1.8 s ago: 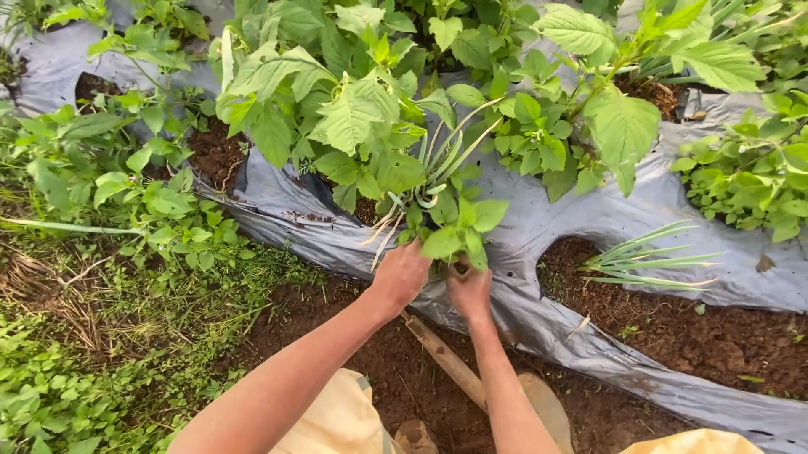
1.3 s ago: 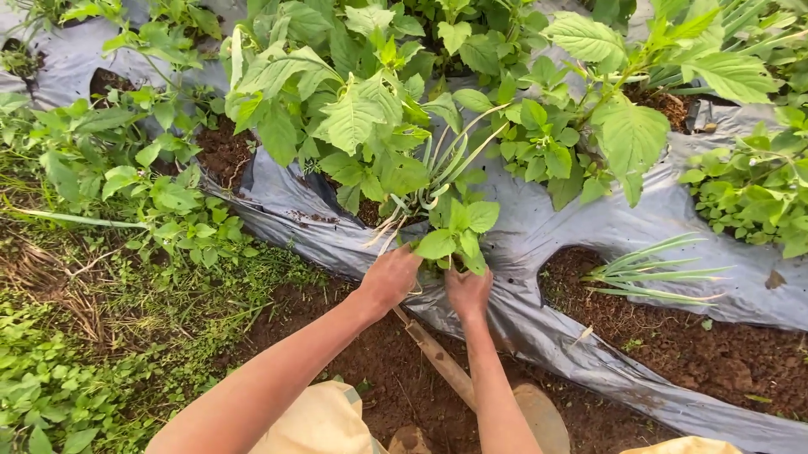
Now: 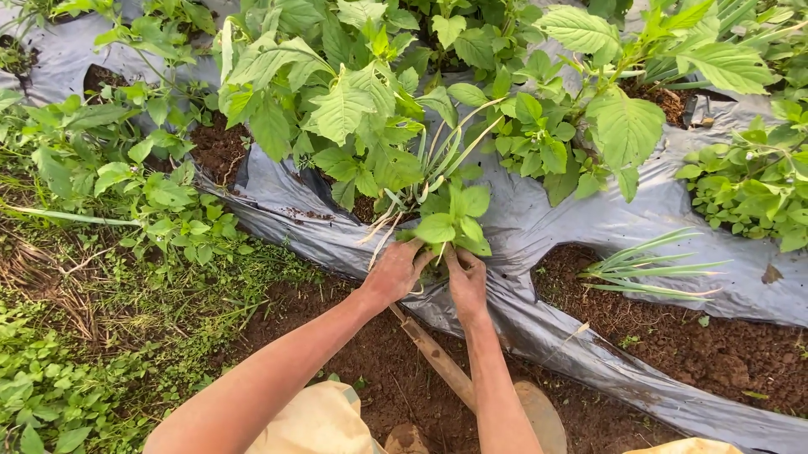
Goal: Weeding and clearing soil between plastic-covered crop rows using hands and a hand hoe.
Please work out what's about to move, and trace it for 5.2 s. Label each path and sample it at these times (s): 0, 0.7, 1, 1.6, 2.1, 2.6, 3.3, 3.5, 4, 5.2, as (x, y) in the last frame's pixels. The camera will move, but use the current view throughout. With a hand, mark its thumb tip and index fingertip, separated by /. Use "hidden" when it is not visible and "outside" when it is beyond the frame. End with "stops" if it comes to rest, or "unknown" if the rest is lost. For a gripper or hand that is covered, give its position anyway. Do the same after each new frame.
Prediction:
broad-leaved weed bunch: (454, 223) (470, 215) (471, 215) (473, 219) (480, 220) (440, 254) (477, 226) (481, 224) (482, 225) (473, 233)
left hand: (433, 253)/(434, 249) (437, 250)/(436, 242) (438, 251)/(443, 245) (421, 262)/(428, 256) (422, 260)/(433, 256) (424, 266)/(426, 260) (428, 261)/(431, 253) (432, 261)/(438, 251) (434, 261)/(435, 256) (419, 262)/(421, 248)
right hand: (444, 245)/(453, 233) (456, 242)/(448, 259) (455, 249)/(447, 263) (457, 245)/(449, 252) (458, 251)/(452, 255) (456, 247)/(444, 250) (443, 260)/(442, 271) (452, 264)/(449, 261) (461, 245)/(450, 249) (468, 259)/(453, 261)

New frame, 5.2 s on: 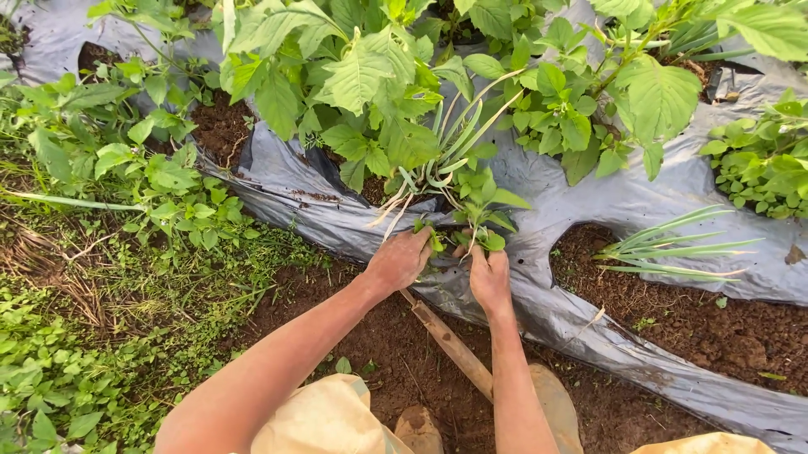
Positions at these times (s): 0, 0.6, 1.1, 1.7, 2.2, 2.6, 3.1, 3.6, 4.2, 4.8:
broad-leaved weed bunch: (482, 214) (476, 213) (478, 213) (480, 211) (472, 214) (472, 214) (472, 231) (394, 262) (246, 449) (246, 449)
small green weed sprig: (431, 236) (432, 231) (436, 241) (423, 261) (422, 248) (424, 252) (419, 228) hidden hidden hidden
left hand: (426, 245)/(428, 230) (432, 237)/(434, 217) (433, 250)/(443, 234) (413, 264)/(430, 252) (417, 256)/(422, 240) (415, 260)/(423, 239) (426, 234)/(416, 228) (391, 238)/(391, 250) (267, 381)/(254, 382) (382, 324)/(379, 315)
right hand: (477, 241)/(462, 244) (450, 254)/(458, 250) (455, 256)/(460, 252) (460, 249)/(464, 247) (439, 238)/(451, 256) (446, 249)/(452, 256) (450, 267)/(447, 266) (374, 277)/(392, 304) outside/(279, 442) (481, 236)/(486, 225)

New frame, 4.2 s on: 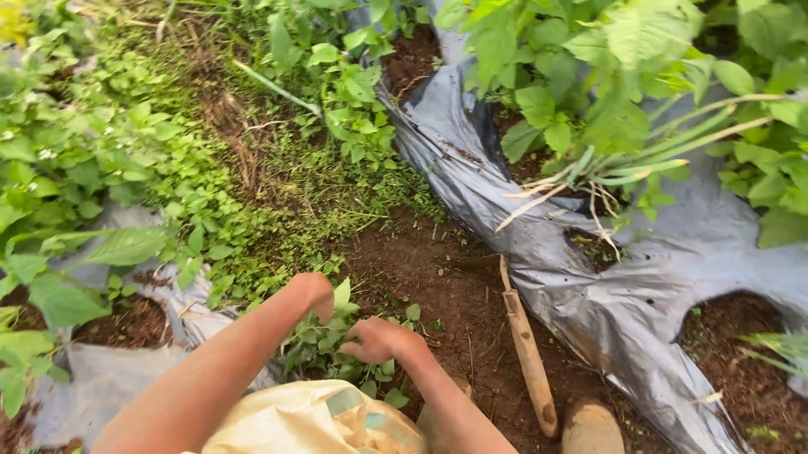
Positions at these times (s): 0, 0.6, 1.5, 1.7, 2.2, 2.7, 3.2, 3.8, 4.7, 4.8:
left hand: (351, 293)/(340, 289) (476, 295)/(474, 286) (579, 267)/(587, 264) (576, 272)/(594, 268) (562, 294)/(582, 281) (543, 291)/(561, 280) (552, 283)/(557, 274) (414, 223)/(408, 219) (568, 248)/(557, 243) (578, 239)/(571, 230)
right hand: (338, 349)/(351, 343) (626, 258)/(636, 249) (629, 253)/(632, 249) (651, 253)/(656, 250) (607, 267)/(608, 260) (585, 267)/(597, 263) (610, 258)/(614, 255) (394, 331)/(381, 318) (612, 204)/(614, 200) (603, 200)/(609, 196)

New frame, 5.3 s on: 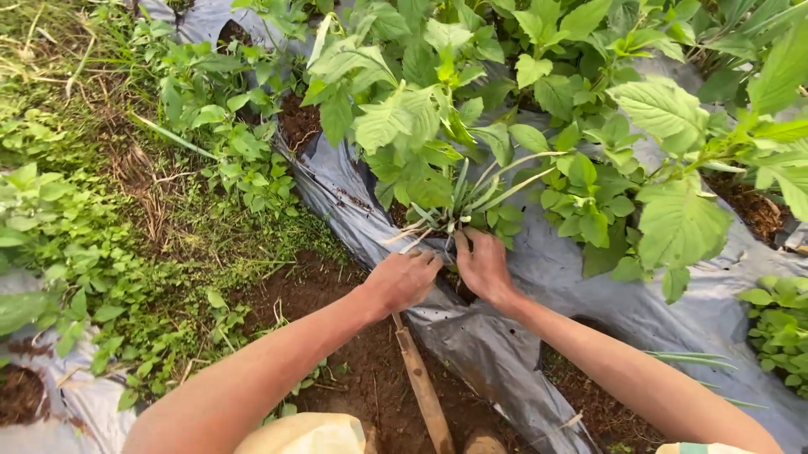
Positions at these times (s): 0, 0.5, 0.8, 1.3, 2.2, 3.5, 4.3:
dry onion leaf: hidden hidden hidden hidden (460, 257) hidden (436, 281)
left hand: (430, 280)/(433, 267) (449, 282)/(439, 274) (463, 258)/(472, 248) (455, 251)/(477, 234) (439, 264)/(447, 259) (439, 264)/(459, 258) (426, 257)/(434, 258)
right hand: (461, 234)/(460, 236) (473, 252)/(469, 254) (473, 250)/(464, 247) (476, 246)/(475, 257) (475, 261)/(468, 261) (464, 234)/(466, 244) (437, 269)/(429, 258)

